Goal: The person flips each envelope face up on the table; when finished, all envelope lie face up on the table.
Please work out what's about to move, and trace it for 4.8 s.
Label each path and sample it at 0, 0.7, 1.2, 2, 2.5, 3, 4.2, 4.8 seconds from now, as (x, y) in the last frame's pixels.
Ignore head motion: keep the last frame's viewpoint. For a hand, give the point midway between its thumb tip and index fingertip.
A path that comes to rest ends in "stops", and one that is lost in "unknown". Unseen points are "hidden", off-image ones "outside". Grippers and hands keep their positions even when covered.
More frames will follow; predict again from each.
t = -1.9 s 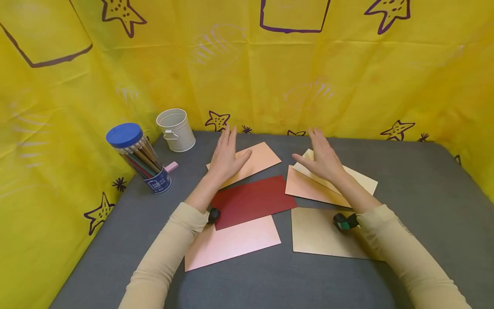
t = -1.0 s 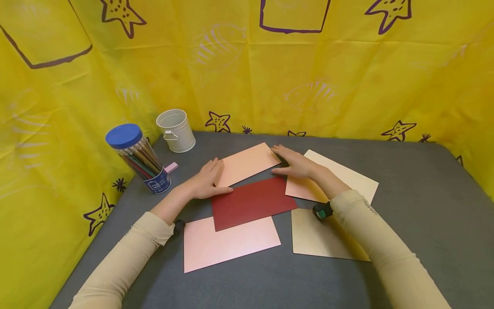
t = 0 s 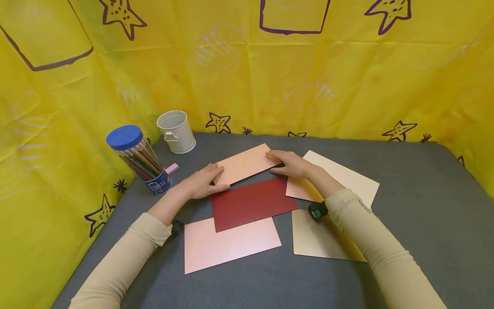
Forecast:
peach envelope: (245, 164) (249, 160) (244, 158) (242, 154) (243, 146) stops
left hand: (222, 177) (218, 173) (209, 158) (207, 169) (207, 153) (210, 153) (212, 152) (214, 155)
right hand: (266, 163) (270, 156) (274, 152) (272, 161) (271, 154) stops

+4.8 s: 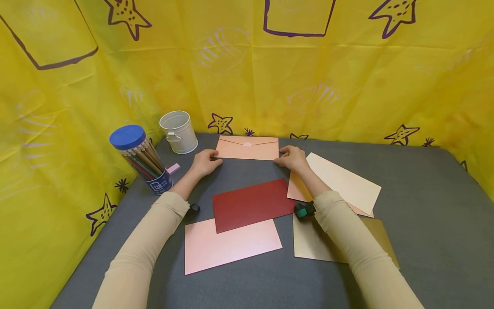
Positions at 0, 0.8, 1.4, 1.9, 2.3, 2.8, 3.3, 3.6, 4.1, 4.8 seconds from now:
dark red envelope: (255, 204) (255, 204) (254, 204) (254, 204) (253, 204) (250, 202) (247, 195) (248, 188) (249, 183) (242, 177)
left hand: (216, 156) (226, 180) (224, 215) (225, 217) (225, 217) (222, 218) (215, 199) (209, 185) (207, 191) (201, 178)
right hand: (275, 156) (271, 172) (275, 202) (275, 202) (275, 205) (274, 209) (270, 198) (278, 187) (279, 188) (274, 180)

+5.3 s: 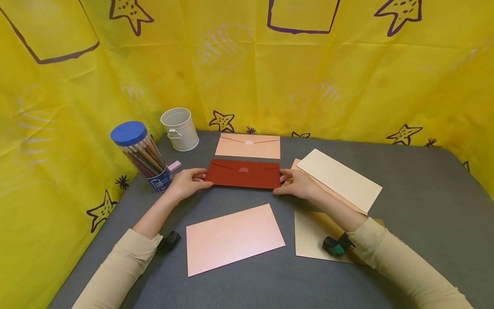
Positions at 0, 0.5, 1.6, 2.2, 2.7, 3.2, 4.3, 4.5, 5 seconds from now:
pearly pink envelope: (235, 239) (235, 239) (235, 239) (235, 239) (235, 239) (235, 239) (237, 236) (237, 235) (241, 226)
left hand: (205, 177) (205, 178) (207, 178) (207, 179) (209, 182) (226, 226) (223, 244) (223, 245) (218, 240)
right hand: (275, 181) (275, 180) (275, 180) (275, 180) (276, 181) (265, 207) (270, 234) (271, 234) (273, 229)

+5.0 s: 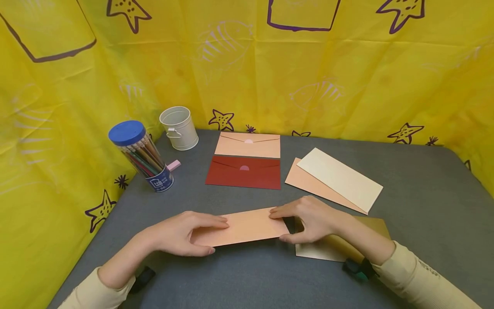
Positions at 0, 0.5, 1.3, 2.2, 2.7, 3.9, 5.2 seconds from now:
pearly pink envelope: (240, 227) (244, 212) (234, 200) (236, 210) (237, 211) (238, 211) (245, 217)
left hand: (218, 240) (204, 220) (189, 195) (196, 198) (197, 200) (198, 201) (298, 186)
right hand: (272, 229) (275, 214) (276, 201) (277, 211) (277, 211) (278, 212) (348, 191)

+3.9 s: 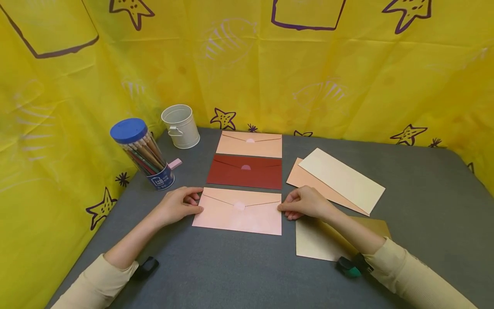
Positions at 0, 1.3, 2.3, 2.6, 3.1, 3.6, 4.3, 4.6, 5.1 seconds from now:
pearly pink envelope: (239, 210) (250, 218) stops
cream envelope: (341, 179) (340, 178) (334, 182) (340, 178) (344, 171) (344, 171) (327, 152) (324, 152) (323, 151)
left hand: (199, 200) (300, 187) (303, 180) (304, 170) (301, 165) (297, 170) (289, 153) stops
right hand: (280, 212) (350, 192) (355, 200) (364, 192) (372, 181) (369, 186) (359, 163) stops

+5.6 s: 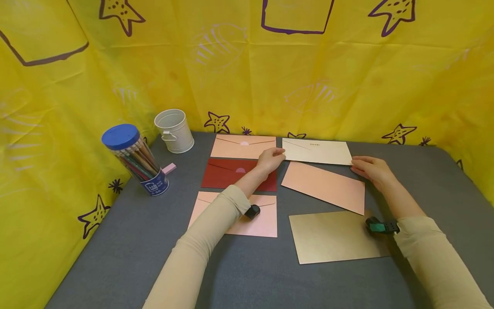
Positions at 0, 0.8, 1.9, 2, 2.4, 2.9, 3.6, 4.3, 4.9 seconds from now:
peach envelope: (324, 186) (324, 186) (325, 187) (324, 187) (326, 187) (329, 187) (332, 180) (325, 172) (321, 181)
left hand: (283, 153) (292, 163) (292, 181) (292, 181) (293, 184) (296, 180) (288, 176) (283, 170) (282, 177)
right hand: (351, 159) (351, 168) (349, 197) (350, 198) (350, 198) (357, 196) (362, 193) (358, 186) (357, 184)

